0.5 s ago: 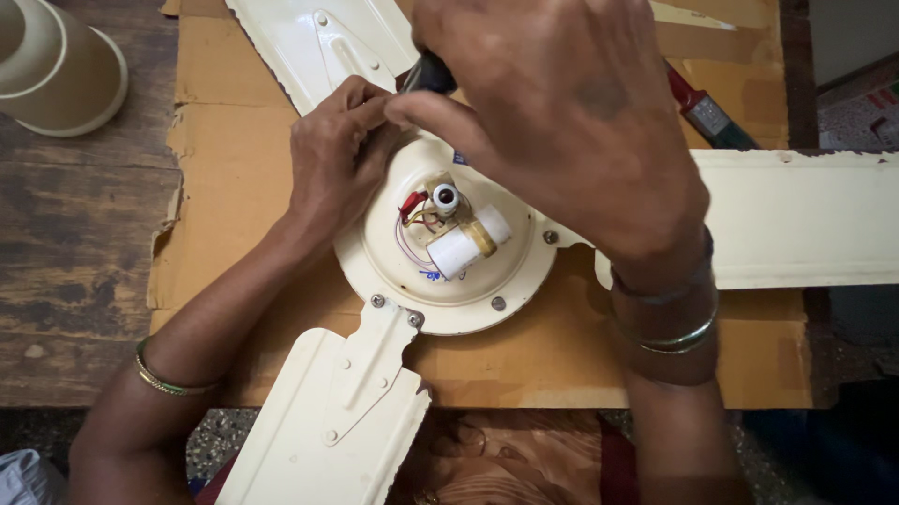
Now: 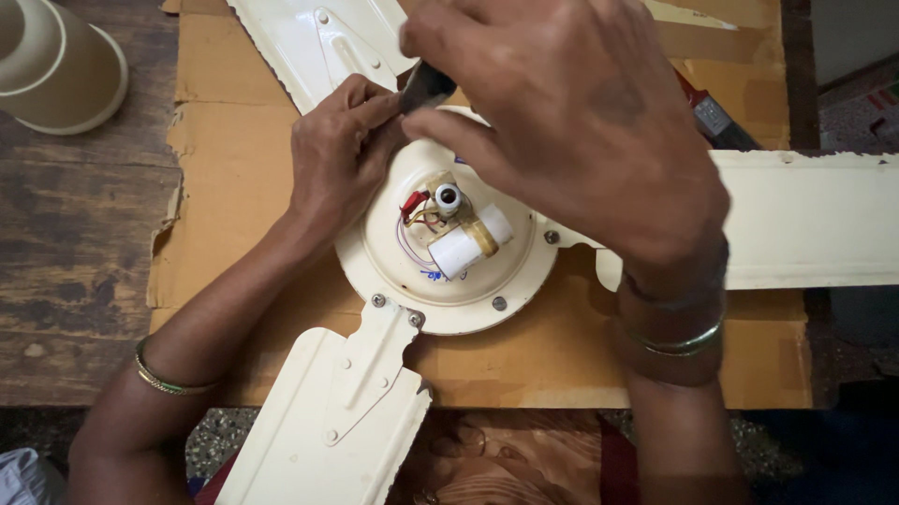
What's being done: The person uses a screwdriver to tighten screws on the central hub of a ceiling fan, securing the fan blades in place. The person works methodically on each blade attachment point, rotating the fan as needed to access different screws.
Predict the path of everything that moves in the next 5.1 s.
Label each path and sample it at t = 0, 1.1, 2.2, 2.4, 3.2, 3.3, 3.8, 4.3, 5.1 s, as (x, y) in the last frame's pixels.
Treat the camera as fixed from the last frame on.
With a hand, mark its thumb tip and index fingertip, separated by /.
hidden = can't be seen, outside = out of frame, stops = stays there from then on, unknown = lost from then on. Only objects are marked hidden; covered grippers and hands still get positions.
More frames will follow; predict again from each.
black-handled screwdriver: (427, 84) (430, 92) (427, 100) (420, 84) (432, 97) (428, 86) (415, 76) (428, 72) (414, 99)
right hand: (429, 121)/(441, 53) (421, 132)/(432, 43) (429, 110)/(423, 55) (430, 114)/(441, 65) (454, 101)/(445, 62) (444, 100)/(453, 63) (408, 114)/(420, 43) (409, 98)/(440, 48) (425, 99)/(418, 66)

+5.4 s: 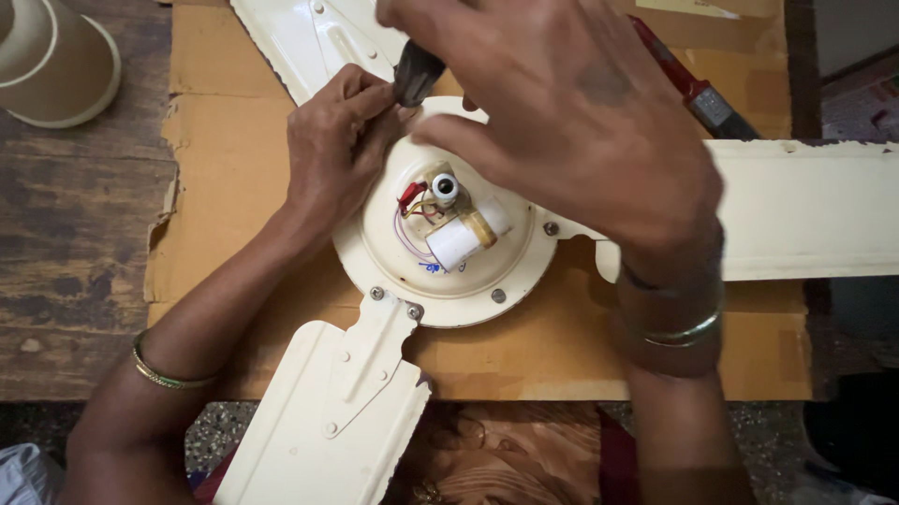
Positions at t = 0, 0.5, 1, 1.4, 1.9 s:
black-handled screwdriver: (417, 70) (413, 80) (416, 83) (421, 81) outside
left hand: (405, 114)/(396, 99) (403, 116)/(397, 98) (402, 112)/(399, 94) (402, 112)/(400, 86) outside
right hand: (423, 110)/(419, 39) (411, 136)/(437, 62) (436, 112)/(424, 45) (421, 123)/(418, 34) outside

